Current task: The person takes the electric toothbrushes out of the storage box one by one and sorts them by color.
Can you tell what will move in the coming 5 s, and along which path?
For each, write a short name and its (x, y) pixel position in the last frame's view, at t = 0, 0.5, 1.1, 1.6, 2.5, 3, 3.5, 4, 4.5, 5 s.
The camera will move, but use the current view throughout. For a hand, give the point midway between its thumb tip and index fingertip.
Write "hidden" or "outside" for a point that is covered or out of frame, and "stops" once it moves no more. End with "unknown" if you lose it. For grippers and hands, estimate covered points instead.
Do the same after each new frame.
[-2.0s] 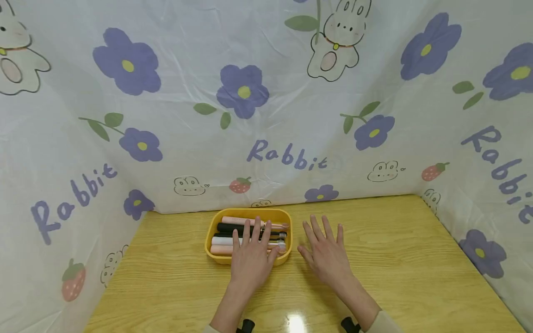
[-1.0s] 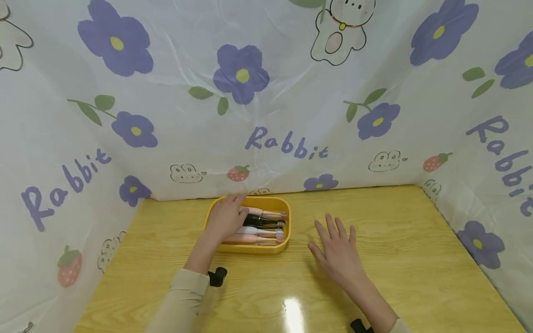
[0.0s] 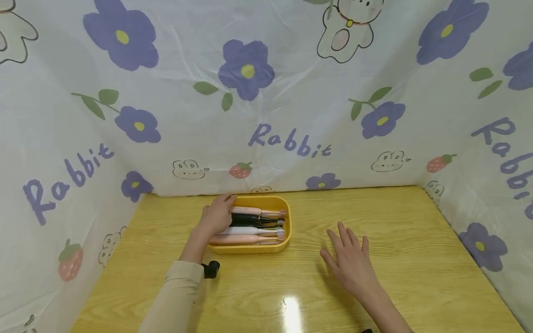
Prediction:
yellow storage box: (247, 224) (246, 232) (252, 247) (267, 252) (274, 253) stops
pink electric toothbrush: (245, 240) (245, 240) (245, 240) (245, 240) (245, 240) (277, 249) (273, 247) (287, 239) (319, 203) (325, 197)
left hand: (227, 201) (219, 213) (215, 239) (232, 250) (241, 248) stops
right hand: (316, 239) (309, 242) (285, 244) (292, 232) (276, 221) (274, 223) (265, 238) (284, 229) (314, 199) (318, 195)

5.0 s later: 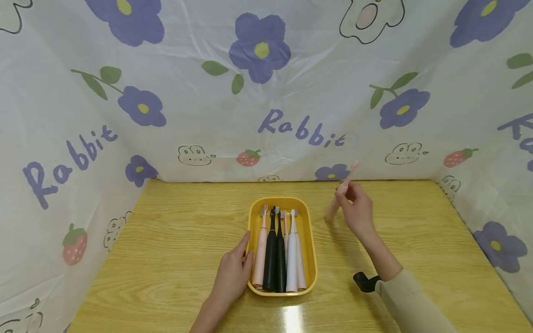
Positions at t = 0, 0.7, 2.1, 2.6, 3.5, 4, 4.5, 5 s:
right hand: (329, 187) (324, 187) (333, 184) (333, 183) (292, 208) (288, 210) (280, 214) (272, 222)

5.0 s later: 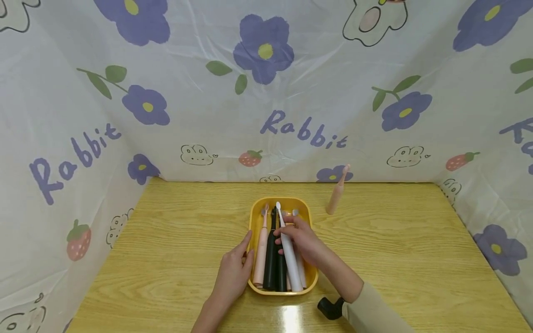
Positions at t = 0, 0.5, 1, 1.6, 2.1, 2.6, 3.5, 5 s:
white electric toothbrush: (288, 249) (283, 248) (286, 245) (303, 235) (323, 231) (337, 225) (357, 214) (395, 198)
right hand: (273, 222) (269, 233) (273, 233) (291, 223) (312, 219) (326, 215) (346, 207) (383, 194)

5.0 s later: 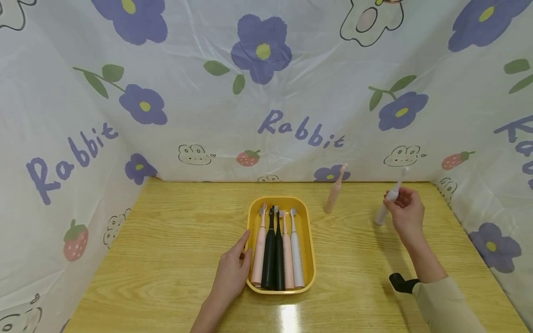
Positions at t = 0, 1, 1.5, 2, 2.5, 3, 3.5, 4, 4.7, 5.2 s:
right hand: (380, 193) (385, 194) (374, 211) (332, 221) (296, 228) (278, 229) (275, 217) (270, 217) (260, 225) (264, 237)

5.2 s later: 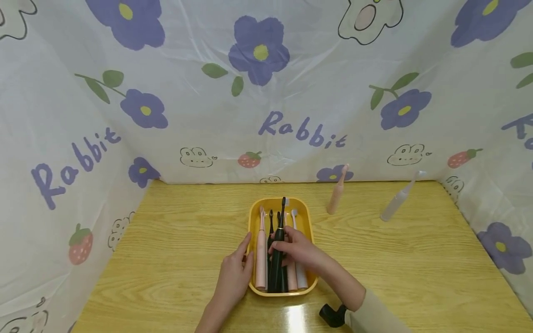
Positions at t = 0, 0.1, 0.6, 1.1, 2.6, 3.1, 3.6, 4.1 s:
black electric toothbrush: (278, 244) (280, 244) (283, 243) (288, 241) (360, 219) (396, 224) (439, 235) (452, 239)
right hand: (266, 238) (266, 240) (269, 240) (276, 235) (341, 216) (374, 220) (415, 230) (433, 235)

